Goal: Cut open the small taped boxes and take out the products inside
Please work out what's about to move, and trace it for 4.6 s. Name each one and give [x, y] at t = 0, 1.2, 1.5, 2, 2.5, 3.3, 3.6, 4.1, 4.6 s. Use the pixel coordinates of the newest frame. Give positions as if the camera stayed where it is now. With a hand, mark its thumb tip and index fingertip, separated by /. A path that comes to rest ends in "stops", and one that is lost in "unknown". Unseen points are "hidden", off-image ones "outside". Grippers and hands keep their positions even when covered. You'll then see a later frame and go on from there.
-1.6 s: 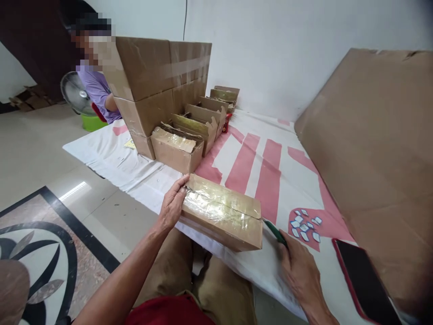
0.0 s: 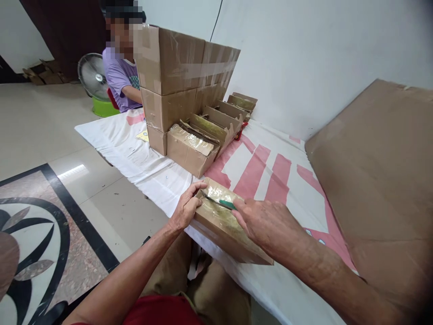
small taped cardboard box: [227, 223] [228, 222] [231, 222] [231, 228] [230, 228] [232, 231] [230, 228] [243, 233] [243, 233]
green utility knife: [227, 205] [275, 247] [286, 257] [295, 279] stops
purple tissue pack: hidden hidden hidden [231, 222] [231, 222] [222, 216] [222, 216] [278, 224] [252, 232]
left hand: [200, 202]/[206, 187] [201, 202]/[206, 187] [206, 200]/[203, 190] [204, 215]/[196, 212] [199, 224]/[190, 223] [199, 219]/[193, 220] [198, 220]/[193, 219] [185, 209]/[187, 187] [222, 230]/[202, 166]

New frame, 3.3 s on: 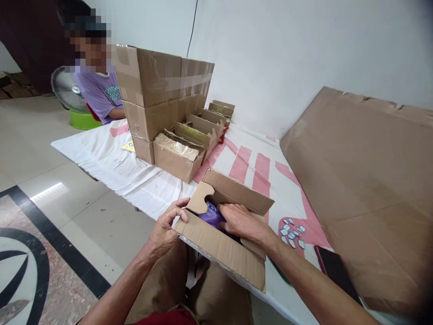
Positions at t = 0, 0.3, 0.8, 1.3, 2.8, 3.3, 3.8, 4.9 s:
small taped cardboard box: [223, 229] [221, 227] [233, 230] [233, 230] [233, 230] [233, 230] [233, 230] [229, 221]
purple tissue pack: [212, 217] [212, 216] [258, 216] [238, 228] [161, 169] [163, 169] [170, 169] [170, 169]
left hand: [191, 222]/[185, 224] [190, 223]/[185, 223] [176, 214]/[176, 192] [210, 227]/[188, 171] [166, 179]/[163, 177] [165, 172]/[156, 164] [159, 184]/[148, 170] [205, 209]/[202, 194]
right hand: [222, 222]/[220, 216] [224, 214]/[219, 217] [281, 210]/[277, 213] [260, 245]/[278, 187] [174, 178]/[173, 164] unknown

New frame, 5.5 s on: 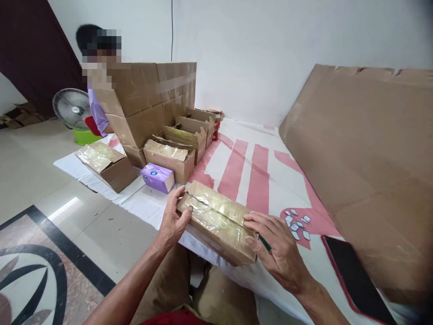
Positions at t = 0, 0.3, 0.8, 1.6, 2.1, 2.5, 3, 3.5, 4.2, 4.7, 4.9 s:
small taped cardboard box: [218, 222] [219, 225] [138, 195] [145, 186] [154, 180] [168, 165] stops
small taped cardboard box: [106, 165] [106, 165] [106, 165] [106, 165] [106, 165] [106, 165] [106, 165] [106, 165] [106, 165] [114, 167] [116, 171]
left hand: [189, 206]/[183, 189] [187, 214]/[181, 198] [110, 197]/[103, 189] [151, 205]/[128, 193] [158, 195]/[138, 182] [172, 178]/[154, 166] [169, 180]/[153, 169] [168, 178]/[151, 164] [94, 163]/[75, 157] [90, 152]/[85, 150] [86, 161]/[78, 158]
right hand: [250, 233]/[244, 224] [247, 254]/[248, 222] [160, 217]/[165, 189] [159, 205]/[166, 182] [195, 184]/[194, 178] [199, 189]/[196, 186] [198, 189]/[195, 187] [198, 189]/[195, 186] [196, 189]/[195, 187] [146, 197]/[142, 188] [119, 189]/[129, 171]

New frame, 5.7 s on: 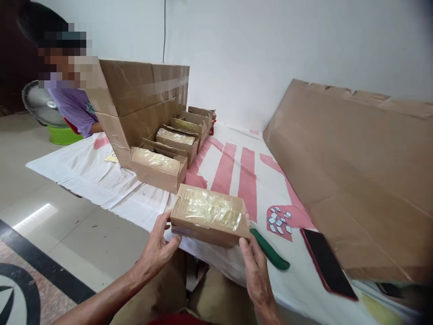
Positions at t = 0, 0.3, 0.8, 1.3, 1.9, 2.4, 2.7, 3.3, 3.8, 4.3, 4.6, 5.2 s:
green utility knife: [268, 249] [268, 249] [268, 249] [262, 246] [286, 234] [229, 207] [213, 205] [211, 206] [220, 211] [278, 235] [298, 253] [272, 262]
small taped cardboard box: [210, 216] [212, 216] [213, 225] [216, 225] [219, 225] [219, 226] [215, 228] [216, 226] [218, 226] [216, 224] [215, 225] [211, 234]
left hand: [176, 234]/[175, 209] [175, 212]/[172, 198] [179, 212]/[179, 198] [181, 214]/[181, 200] [180, 200]/[179, 189] [180, 199]/[187, 190] [180, 199]/[186, 190] [180, 200]/[186, 190] [181, 203]/[188, 197] [180, 202]/[187, 197] [182, 202]/[184, 196] [172, 224]/[171, 225]
right hand: [241, 237]/[239, 221] [245, 238]/[244, 221] [249, 261]/[247, 240] [263, 248]/[261, 237] [291, 234]/[285, 238] [228, 209]/[222, 206] [217, 207]/[213, 205] [221, 209]/[218, 208] [237, 216]/[231, 218] [287, 238]/[282, 235] [298, 255]/[290, 245] [267, 244]/[264, 230]

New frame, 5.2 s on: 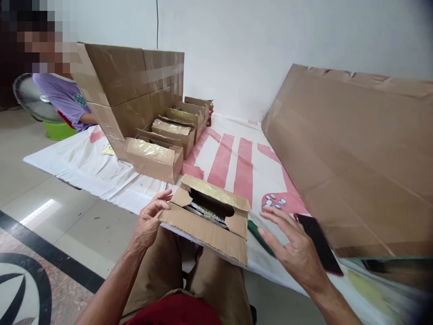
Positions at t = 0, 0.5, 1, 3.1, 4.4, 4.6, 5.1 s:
small taped cardboard box: [154, 158] [154, 158] [154, 158] [173, 142] [167, 140] stops
small taped cardboard box: [206, 218] [208, 214] [210, 216] [212, 211] stops
white Super Meal pouch: [206, 214] [206, 214] [206, 214] [206, 214] [227, 172] [182, 178] [196, 189]
left hand: [168, 209]/[167, 211] [159, 209]/[168, 210] [169, 208]/[171, 209] [181, 162]/[171, 154] [195, 219]/[184, 180] [177, 202]/[175, 173] [179, 212]/[182, 178]
right hand: [259, 226]/[257, 214] [238, 181]/[234, 184] [233, 184]/[227, 187] [235, 201]/[229, 196] [247, 187]/[238, 189] [200, 228]/[192, 213] [246, 190]/[245, 165]

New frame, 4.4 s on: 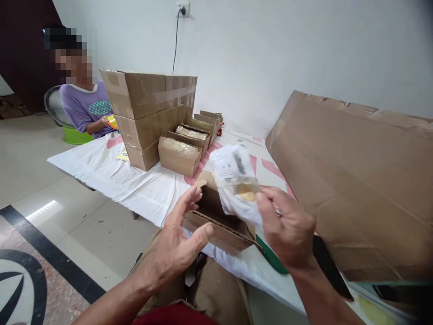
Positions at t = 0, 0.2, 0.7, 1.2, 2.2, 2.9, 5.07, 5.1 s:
white Super Meal pouch: [235, 183] [196, 186] [207, 197] [250, 168] [248, 154] [167, 162] [186, 170] [186, 170]
left hand: [207, 222]/[198, 187] [196, 203]/[191, 180] [196, 213]/[197, 185] [207, 201]/[201, 169] [204, 162]/[198, 156] [157, 169]/[149, 168] unknown
right hand: [253, 196]/[245, 198] [213, 228]/[206, 215] [253, 198]/[251, 178] [249, 195]/[241, 179] [265, 160]/[265, 153] [178, 164]/[181, 161] [277, 215]/[269, 209] [280, 211]/[271, 207]

